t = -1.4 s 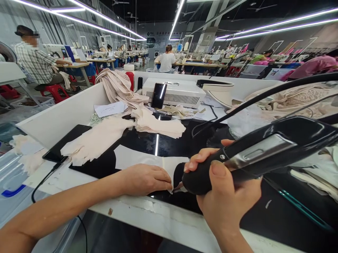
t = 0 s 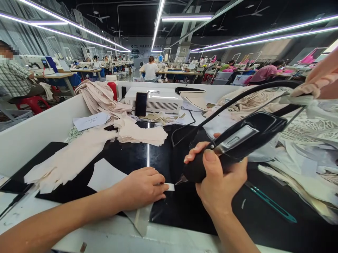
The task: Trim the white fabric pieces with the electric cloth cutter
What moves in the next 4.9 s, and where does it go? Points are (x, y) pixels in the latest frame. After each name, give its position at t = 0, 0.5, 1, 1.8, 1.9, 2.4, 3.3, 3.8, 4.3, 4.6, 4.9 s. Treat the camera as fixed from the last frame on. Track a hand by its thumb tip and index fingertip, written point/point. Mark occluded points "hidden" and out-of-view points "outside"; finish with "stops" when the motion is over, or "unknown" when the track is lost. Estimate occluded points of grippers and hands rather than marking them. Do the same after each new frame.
black electric cloth cutter: (236, 146) (231, 146) (235, 150) (234, 148) (234, 148) (226, 143) (227, 144) (225, 150) (234, 154) (242, 162) (239, 165)
left hand: (165, 195)/(162, 189) (165, 195)/(162, 190) (165, 194)/(164, 189) (159, 193)/(157, 192) (159, 193)/(157, 192) (162, 193)/(155, 196) (162, 192)/(157, 195) (160, 194)/(158, 195) (154, 190)/(161, 190) (140, 194)/(154, 196) (134, 195)/(148, 197)
right hand: (201, 142)/(214, 141) (197, 142)/(206, 142) (198, 146)/(209, 142) (197, 145)/(210, 142) (197, 145)/(211, 142) (191, 142)/(204, 144) (192, 143)/(206, 141) (190, 148)/(204, 142) (195, 150)/(210, 146) (195, 157)/(213, 151) (190, 159)/(210, 153)

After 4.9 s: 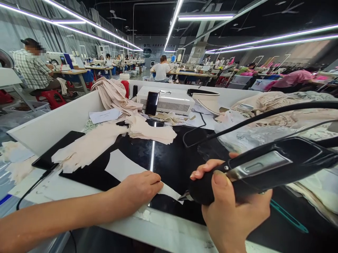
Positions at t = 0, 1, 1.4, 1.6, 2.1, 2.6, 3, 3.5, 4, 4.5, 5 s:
black electric cloth cutter: (261, 171) (241, 155) (236, 152) (227, 150) (233, 158) (234, 157) (232, 158) (237, 158) (244, 157) (280, 185) (274, 193)
white fabric piece: (137, 174) (144, 179) (144, 179) (144, 178) (143, 177) (143, 177) (142, 181) (143, 185) (145, 189) (163, 189) (160, 182)
left hand: (141, 190)/(155, 194) (171, 231)/(168, 196) (171, 234)/(169, 198) (169, 230)/(168, 199) (165, 227)/(165, 198) (164, 232)/(162, 201) (163, 246)/(164, 210) outside/(166, 216) (134, 181)/(145, 189) (152, 189)/(150, 186) (164, 206)/(160, 214)
right hand: (208, 160)/(228, 157) (199, 150)/(216, 148) (198, 148)/(211, 145) (193, 147)/(203, 146) (190, 153)/(206, 150) (189, 152)/(208, 147) (188, 153)/(208, 149) (191, 155)/(204, 154) (200, 154)/(210, 148) (226, 172)/(238, 160) (217, 178)/(233, 166)

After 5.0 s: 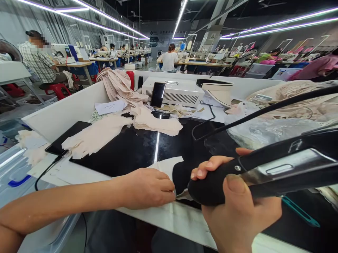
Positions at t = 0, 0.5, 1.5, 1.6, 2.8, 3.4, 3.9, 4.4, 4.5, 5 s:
black electric cloth cutter: (275, 174) (265, 164) (261, 163) (261, 163) (252, 145) (249, 138) (247, 147) (250, 152) (250, 152) (243, 143)
white fabric piece: (163, 169) (163, 169) (163, 165) (164, 165) (163, 171) (163, 173) (161, 185) (157, 203) stops
left hand: (166, 190)/(162, 197) (162, 183)/(160, 190) (169, 187)/(168, 187) (169, 187)/(168, 187) (162, 189)/(171, 188) (159, 190)/(171, 188) (165, 206)/(172, 194) (167, 200)/(168, 191) stops
right hand: (218, 160)/(236, 151) (214, 152)/(237, 145) (212, 152)/(234, 145) (212, 152)/(235, 145) (208, 138)/(225, 136) (204, 134)/(219, 139) (201, 140)/(217, 138) (204, 146)/(219, 141) (204, 146)/(219, 141) (201, 139)/(217, 135)

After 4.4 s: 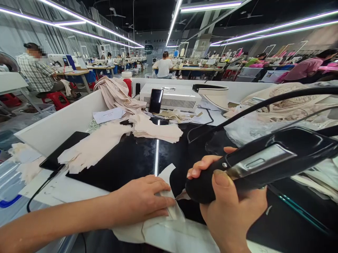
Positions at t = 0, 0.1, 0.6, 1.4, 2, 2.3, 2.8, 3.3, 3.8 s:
black electric cloth cutter: (259, 165) (259, 165) (251, 155) (260, 166) (261, 169) (262, 169) (264, 165) (251, 156) (246, 147)
white fabric piece: (161, 219) (161, 219) (162, 220) (171, 220) (169, 216) (170, 217) (171, 218) (172, 218) (173, 215)
left hand: (172, 216)/(172, 204) (171, 215)/(173, 204) (171, 218)/(174, 203) (161, 187)/(170, 191) (156, 182)/(167, 187) (162, 209)/(171, 196) (161, 217)/(171, 199) (164, 218)/(170, 200) (164, 218)/(171, 200)
right hand: (209, 159)/(223, 151) (210, 159)/(223, 151) (206, 151)/(220, 145) (212, 161)/(224, 151) (213, 162)/(224, 152) (214, 162)/(225, 153) (214, 156)/(228, 150) (205, 150)/(222, 145) (202, 143)/(220, 139)

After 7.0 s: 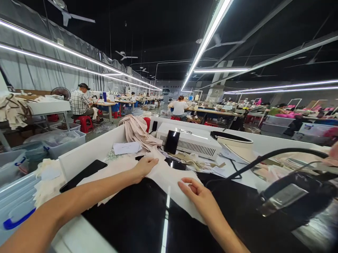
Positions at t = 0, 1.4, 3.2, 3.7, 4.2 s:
black electric cloth cutter: (288, 204) (288, 204) (288, 204) (288, 204) (295, 213)
white fabric piece: (170, 180) (168, 169) (170, 175) stops
white fabric piece: hidden (119, 176) (163, 248) outside outside
left hand: (164, 157)/(156, 167) (131, 162)/(128, 159) (184, 228)/(178, 237) outside outside
right hand: (176, 180)/(177, 185) (174, 177)/(172, 179) outside unknown

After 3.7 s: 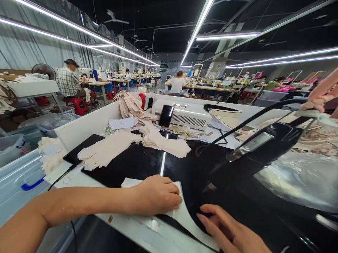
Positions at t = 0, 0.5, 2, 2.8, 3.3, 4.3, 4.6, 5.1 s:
black electric cloth cutter: (259, 151) (259, 152) (238, 154) (237, 153) (242, 157) (238, 152) (238, 153) (249, 150)
white fabric piece: (174, 207) (170, 217) (164, 219) (164, 220) (163, 220) (163, 221) (161, 220) (161, 210)
left hand: (177, 204)/(170, 203) (183, 213)/(176, 216) (192, 214)/(186, 216) (194, 222)/(184, 216) (192, 223)/(184, 216) (192, 222)/(187, 215) (188, 222)/(184, 213) (180, 206)/(177, 203)

